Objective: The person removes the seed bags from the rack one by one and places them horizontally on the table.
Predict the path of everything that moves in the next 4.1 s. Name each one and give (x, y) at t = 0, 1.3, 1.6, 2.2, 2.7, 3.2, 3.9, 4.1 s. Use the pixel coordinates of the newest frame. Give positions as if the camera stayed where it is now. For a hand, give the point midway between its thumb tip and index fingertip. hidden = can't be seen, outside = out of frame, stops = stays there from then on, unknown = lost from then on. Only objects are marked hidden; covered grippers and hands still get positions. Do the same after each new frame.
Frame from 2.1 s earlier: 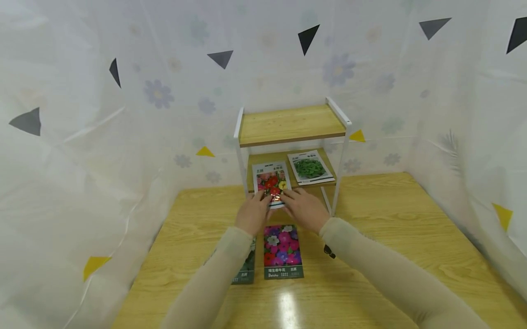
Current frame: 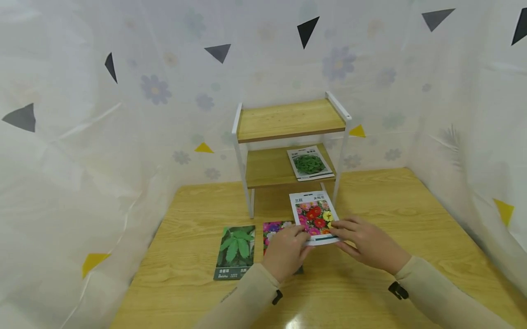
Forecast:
white seed bag with red and yellow flowers: (315, 217) (325, 242) (324, 243) stops
left hand: (314, 243) (322, 266) (322, 268) (322, 268) (323, 267) (325, 268) (310, 205) (307, 191)
right hand: (334, 238) (344, 264) (345, 265) (345, 266) (345, 266) (342, 255) (322, 215) (320, 200)

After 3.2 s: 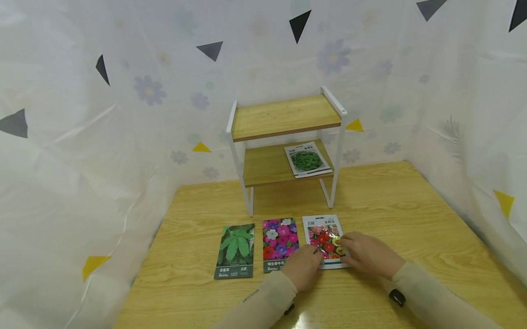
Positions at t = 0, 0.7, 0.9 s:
left hand: (324, 265) (308, 202) (305, 188)
right hand: (341, 251) (320, 212) (318, 196)

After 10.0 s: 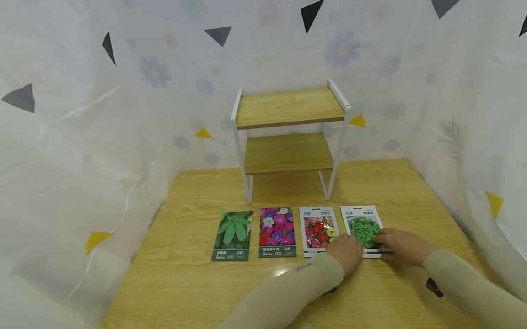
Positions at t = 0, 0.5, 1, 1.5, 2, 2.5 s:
left hand: (362, 256) (362, 254) (362, 254) (360, 253) (359, 255) (351, 245)

